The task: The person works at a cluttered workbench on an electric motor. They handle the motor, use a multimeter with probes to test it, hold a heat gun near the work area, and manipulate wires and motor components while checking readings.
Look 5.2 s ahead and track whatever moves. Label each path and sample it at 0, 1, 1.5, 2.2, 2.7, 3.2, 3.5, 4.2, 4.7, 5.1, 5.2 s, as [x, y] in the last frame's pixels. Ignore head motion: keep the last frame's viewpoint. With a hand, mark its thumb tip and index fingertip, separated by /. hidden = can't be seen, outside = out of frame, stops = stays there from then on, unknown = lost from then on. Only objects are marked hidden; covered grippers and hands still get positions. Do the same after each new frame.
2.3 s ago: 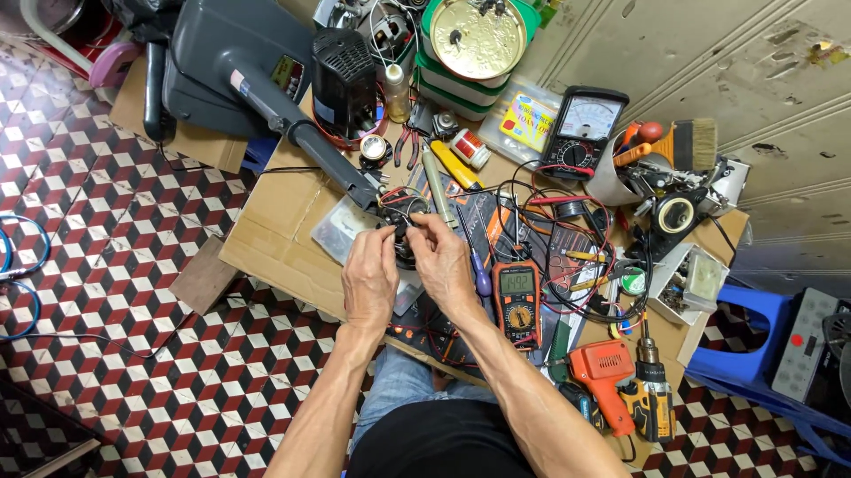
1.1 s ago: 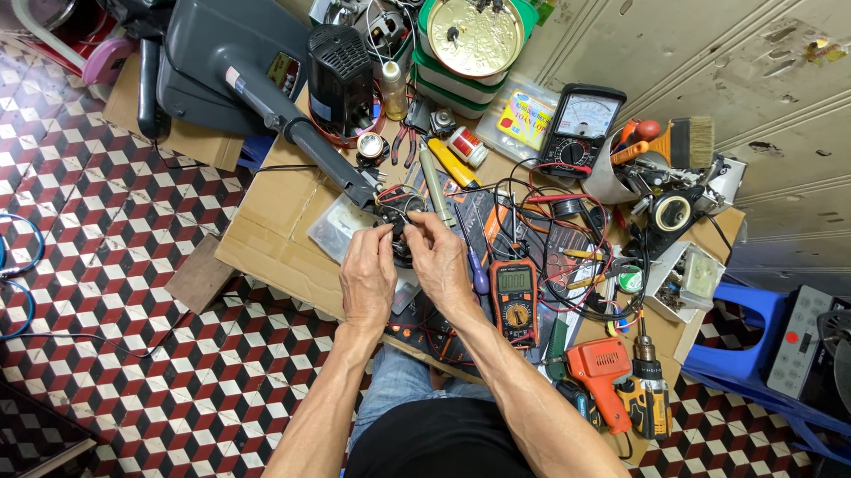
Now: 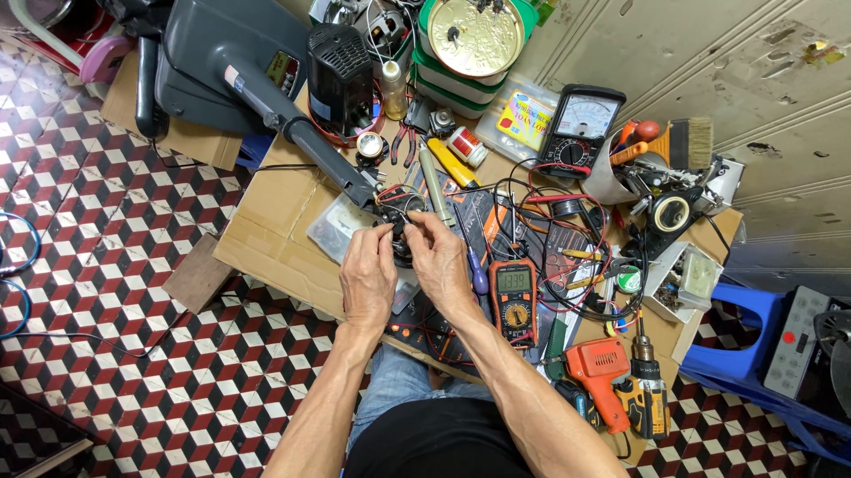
red multimeter probe: hidden hidden hidden [346, 260] [339, 267] [375, 306] stops
black multimeter probe: hidden hidden hidden [427, 282] [411, 283] [439, 285] [456, 293] [452, 292] [454, 296] [446, 302] [437, 310]
left hand: [388, 236]/[387, 226] [389, 235]/[387, 227] [388, 236]/[388, 227] [367, 240]/[365, 231] [364, 255]/[372, 252] [409, 266]/[418, 270] [418, 262]/[424, 264] [420, 260]/[425, 262] stops
right hand: [409, 228]/[408, 215] [409, 228]/[408, 216] [408, 227]/[408, 216] [425, 257]/[421, 266] [412, 264]/[413, 265] [418, 280]/[415, 274] [438, 284]/[435, 277] [437, 279]/[431, 285] [438, 282]/[434, 280] [462, 285]/[456, 269] [445, 286]/[445, 271]

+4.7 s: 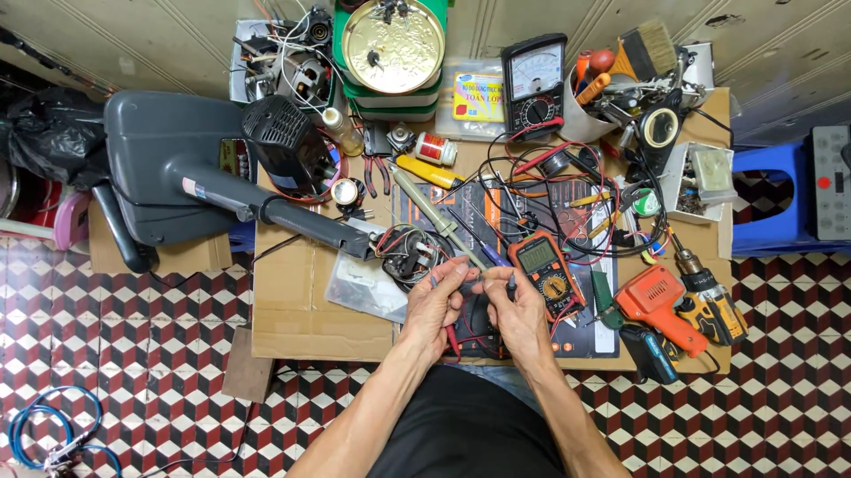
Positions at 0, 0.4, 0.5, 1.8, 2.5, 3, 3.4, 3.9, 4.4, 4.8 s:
red multimeter probe: [445, 319] [444, 321] [445, 322] [417, 331] [361, 298] [383, 288] [390, 287] stops
black multimeter probe: [508, 285] [503, 294] [499, 305] [499, 301] [492, 286] [487, 288] stops
left hand: [463, 269]/[465, 261] [461, 266]/[461, 264] [461, 266]/[461, 263] [417, 295]/[436, 292] [348, 272]/[371, 270] [405, 270]/[405, 256] [409, 266]/[404, 255] stops
right hand: [488, 279]/[482, 279] [512, 272]/[498, 259] [495, 280]/[488, 265] [497, 279]/[491, 270] [490, 265]/[484, 255] [485, 265]/[478, 256] stops

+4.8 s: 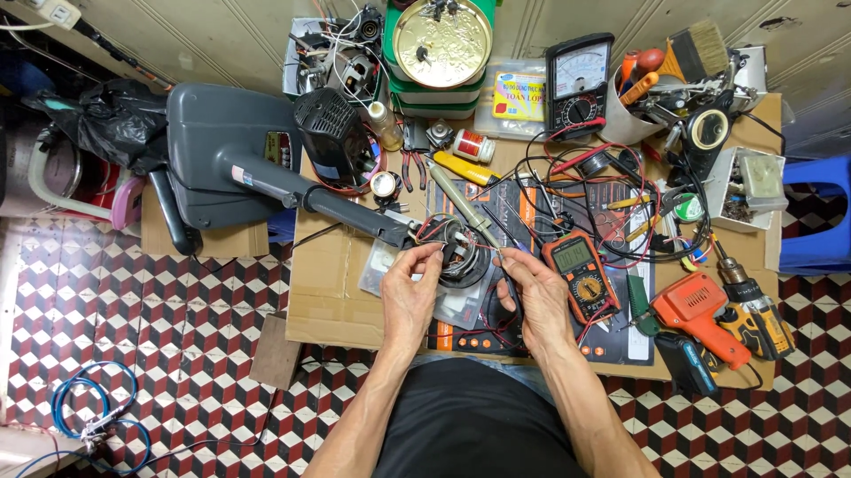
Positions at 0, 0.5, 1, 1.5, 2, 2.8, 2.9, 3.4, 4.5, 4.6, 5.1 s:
red multimeter probe: [416, 275] [417, 274] [419, 266] [421, 260] [419, 262] [421, 264] [421, 265] [414, 295] [490, 414] stops
black multimeter probe: [511, 283] [510, 284] [502, 286] [500, 285] [500, 286] [502, 287] [503, 288] [529, 303] hidden hidden hidden
left hand: [439, 256]/[438, 245] [440, 254]/[440, 246] [443, 252]/[441, 244] [445, 250]/[444, 242] [445, 251]/[442, 243] [446, 252]/[444, 243] [446, 252]/[444, 244] [435, 280]/[429, 266] [500, 391]/[511, 391] [502, 393]/[512, 392] [497, 399]/[498, 384]
right hand: [508, 262]/[500, 251] [507, 262]/[500, 252] [501, 264]/[494, 255] [500, 266]/[491, 258] [499, 267]/[491, 259] [500, 267]/[492, 259] [500, 268]/[492, 260] [533, 290]/[525, 282] [600, 319]/[585, 307] stops

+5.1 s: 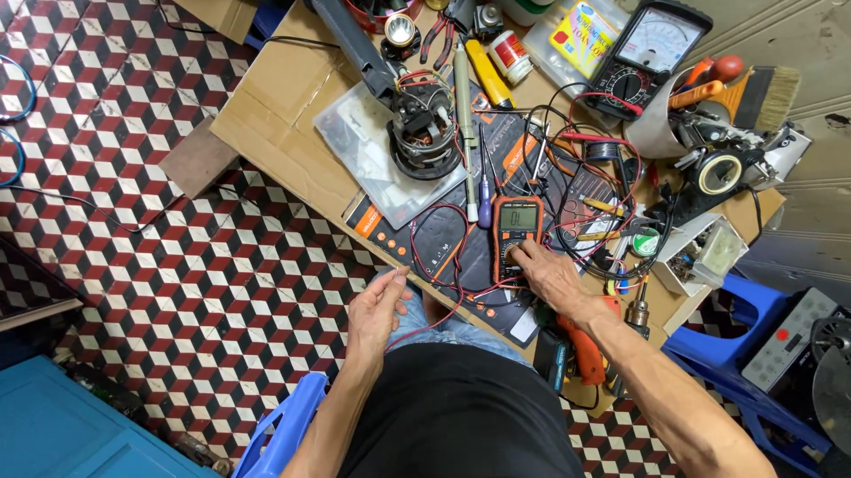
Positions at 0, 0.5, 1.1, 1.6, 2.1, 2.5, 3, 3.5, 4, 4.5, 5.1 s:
red multimeter probe: [386, 292] [385, 300] [383, 173] [404, 146] [406, 142] [409, 137] [406, 128] [403, 122] stops
black multimeter probe: hidden hidden [512, 232] [496, 206] [501, 205] [504, 210] [499, 209] stops
left hand: [401, 277]/[408, 270] [403, 282]/[410, 273] [408, 154]/[407, 144] [429, 129]/[428, 111] [432, 130]/[433, 118] [434, 125]/[434, 111] [433, 123]/[434, 112] stops
right hand: [529, 269]/[518, 255] [534, 275]/[517, 255] [515, 212]/[506, 197] [499, 178]/[492, 163] [510, 177]/[502, 165] [513, 184]/[505, 172] stops

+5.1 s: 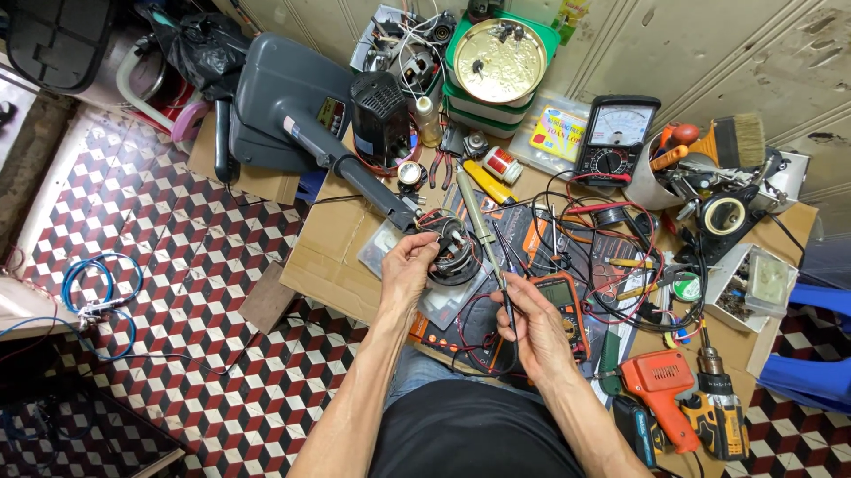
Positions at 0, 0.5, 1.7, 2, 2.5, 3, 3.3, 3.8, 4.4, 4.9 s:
black multimeter probe: [508, 308] [495, 309] [499, 307] [497, 308] [485, 312] [504, 314] [490, 311] stops
right hand: [514, 290]/[504, 275] [502, 291]/[490, 280] [505, 288]/[495, 279] [501, 290]/[490, 278] [487, 293]/[477, 282] [507, 293]/[496, 287] [497, 293]/[489, 280] [496, 289]/[492, 276] stops

